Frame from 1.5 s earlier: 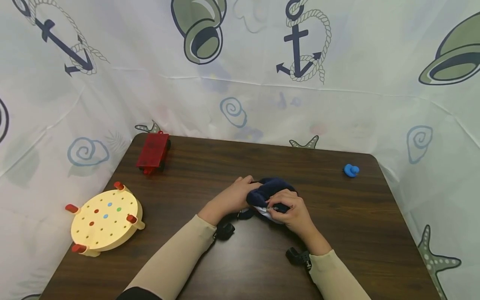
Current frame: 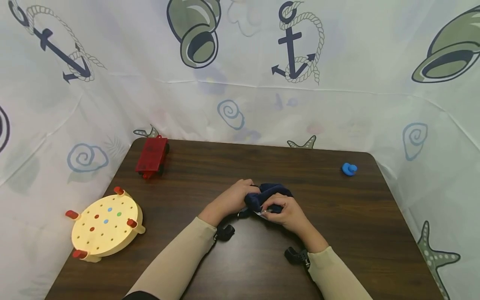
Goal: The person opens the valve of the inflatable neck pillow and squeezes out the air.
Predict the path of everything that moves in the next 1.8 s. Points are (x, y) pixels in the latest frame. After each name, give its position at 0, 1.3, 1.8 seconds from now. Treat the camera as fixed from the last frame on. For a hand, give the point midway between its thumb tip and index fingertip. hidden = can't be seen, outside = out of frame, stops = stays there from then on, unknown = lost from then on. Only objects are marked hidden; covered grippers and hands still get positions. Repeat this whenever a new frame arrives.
left hand: (254, 199) (250, 189) (251, 194)
right hand: (256, 212) (280, 187) (264, 206)

